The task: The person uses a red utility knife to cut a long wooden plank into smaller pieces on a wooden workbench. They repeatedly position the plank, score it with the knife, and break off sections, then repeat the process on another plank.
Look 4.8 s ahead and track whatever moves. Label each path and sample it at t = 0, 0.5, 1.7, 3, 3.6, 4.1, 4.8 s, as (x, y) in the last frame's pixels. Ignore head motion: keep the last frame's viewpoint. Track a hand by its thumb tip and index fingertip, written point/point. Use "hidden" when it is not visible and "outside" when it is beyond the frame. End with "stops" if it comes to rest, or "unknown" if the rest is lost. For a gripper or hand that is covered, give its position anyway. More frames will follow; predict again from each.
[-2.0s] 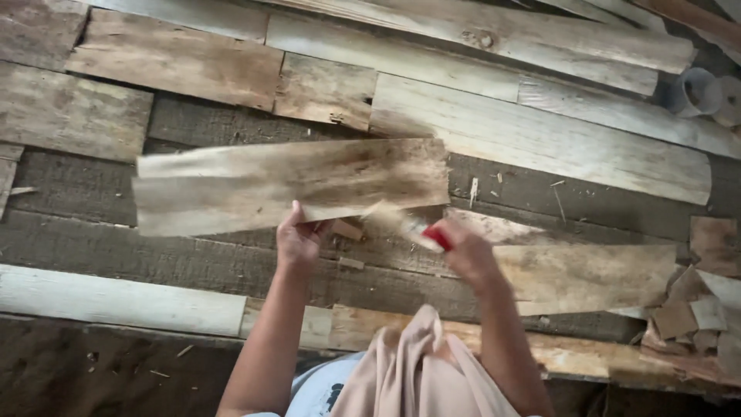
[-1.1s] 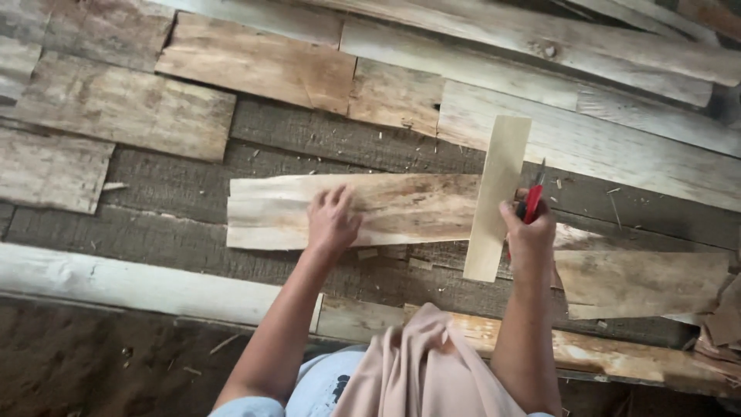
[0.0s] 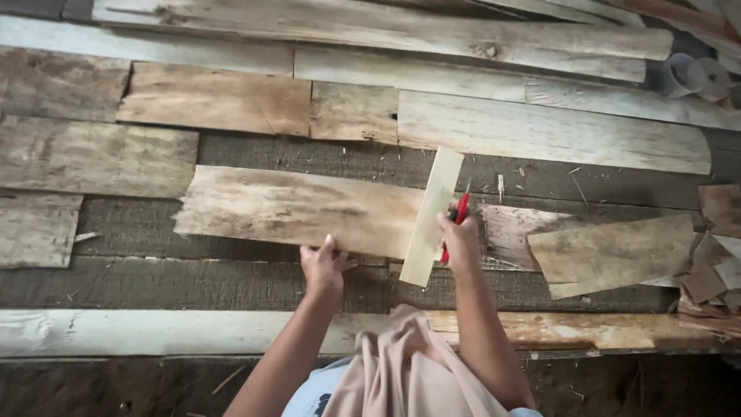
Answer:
long brown-streaked wood veneer plank: (318, 213) (335, 223) stops
pale wooden straightedge strip: (432, 217) (414, 202) (407, 213) (407, 220) stops
red utility knife: (459, 218) (411, 247) (406, 268) (462, 239) (438, 209) (423, 209) (422, 214)
left hand: (331, 236)/(317, 238) (347, 244)/(339, 253) (406, 243)/(407, 209) (403, 241)/(409, 204) (412, 245)/(413, 199) (409, 246)/(411, 203) (406, 243)/(410, 204)
right hand: (439, 215)/(446, 214) (404, 260)/(424, 228) (393, 282)/(422, 244) (451, 237)/(447, 236) (426, 206)/(437, 209) (417, 215)/(426, 211) (419, 222)/(427, 215)

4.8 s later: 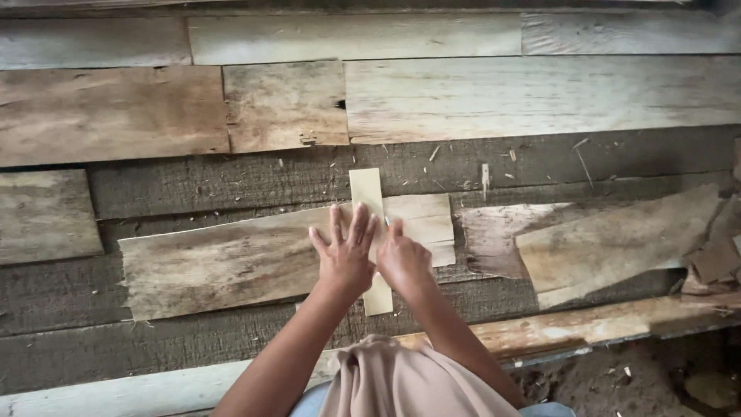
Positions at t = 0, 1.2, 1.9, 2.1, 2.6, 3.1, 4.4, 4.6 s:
red utility knife: (388, 234) (396, 285) (394, 286) (395, 285) (395, 285) (393, 285) (393, 290) (392, 291)
right hand: (384, 247)/(395, 232) (393, 301)/(401, 292) (387, 299)/(396, 291) stops

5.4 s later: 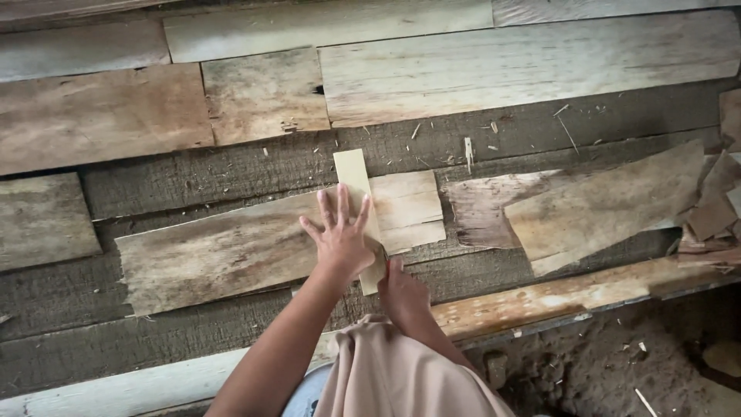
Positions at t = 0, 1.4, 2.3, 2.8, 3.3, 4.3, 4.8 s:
long brown-streaked wood veneer plank: (273, 243) (269, 247) (267, 247) (267, 245) (267, 245) (268, 245) (244, 252)
red utility knife: (387, 271) (374, 207) (369, 192) (376, 225) (372, 195) (380, 233) (383, 252)
right hand: (382, 281)/(391, 273) (368, 226)/(379, 219) (359, 202)/(376, 203) (382, 239)/(390, 233) (367, 206)/(380, 199) (382, 252)/(388, 243) (384, 273)/(389, 264)

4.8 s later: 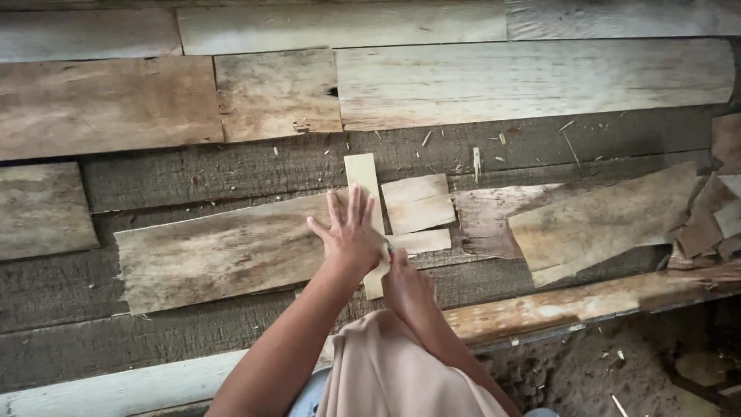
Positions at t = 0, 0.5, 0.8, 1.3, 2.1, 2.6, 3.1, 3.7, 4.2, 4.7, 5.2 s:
pale wooden straightedge strip: (369, 226) (371, 227) (372, 227) (377, 229) (376, 228) (378, 230) (374, 234) (373, 234) (372, 232) (371, 231) (436, 203)
red utility knife: (391, 257) (397, 271) (397, 271) (399, 277) (398, 284) (405, 287) (464, 303) stops
squarish veneer offcut: (418, 204) (418, 204) (418, 204) (418, 204) (418, 204) (418, 204) (418, 204) (419, 204) (415, 203) (422, 269) (501, 226)
narrow veneer offcut: (419, 242) (419, 242) (419, 242) (419, 242) (419, 242) (419, 242) (419, 242) (419, 242) (419, 242) (467, 224) (516, 206)
left hand: (376, 257)/(372, 202) (378, 256)/(371, 200) (374, 256)/(371, 197) (372, 259)/(372, 196) (376, 260)/(372, 196) (372, 259)/(374, 195) (380, 260)/(371, 200) (388, 264)/(372, 200) (384, 262)/(372, 199) (381, 263)/(372, 200) (350, 232)/(354, 192)
right hand: (390, 277)/(395, 268) (389, 277)/(397, 268) (387, 286)/(393, 280) (386, 302)/(396, 284) (391, 296)/(397, 288) (395, 296)/(405, 281) (429, 287)/(439, 280) (434, 223)/(435, 202) (423, 196)/(425, 193) (418, 252)/(421, 242) (505, 222)/(530, 202)

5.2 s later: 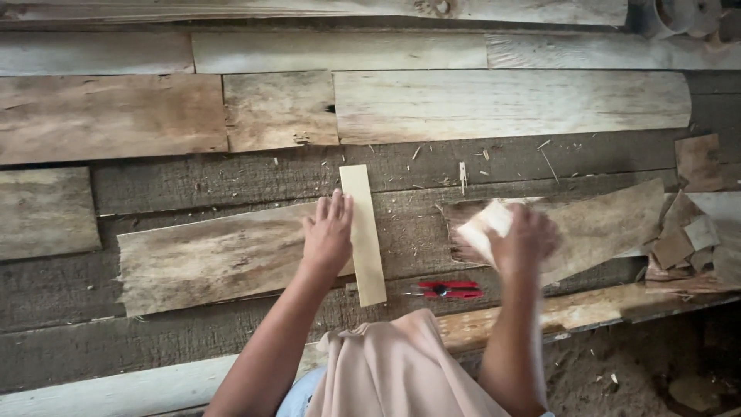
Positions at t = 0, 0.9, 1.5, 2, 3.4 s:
long brown-streaked wood veneer plank: (236, 257) (269, 219) (331, 189) (283, 240) (279, 246)
pale wooden straightedge strip: (364, 235) (364, 235) (364, 235) (431, 202) (381, 229)
narrow veneer offcut: (500, 217) (527, 221) stops
left hand: (344, 238)/(349, 200) (356, 215)/(357, 206) (286, 199)/(295, 196) (255, 208)/(251, 218) (367, 239)/(376, 209)
right hand: (490, 230)/(513, 212) (393, 228)/(394, 218) (375, 227)/(373, 208) (413, 259)/(423, 241) (419, 290)/(424, 280)

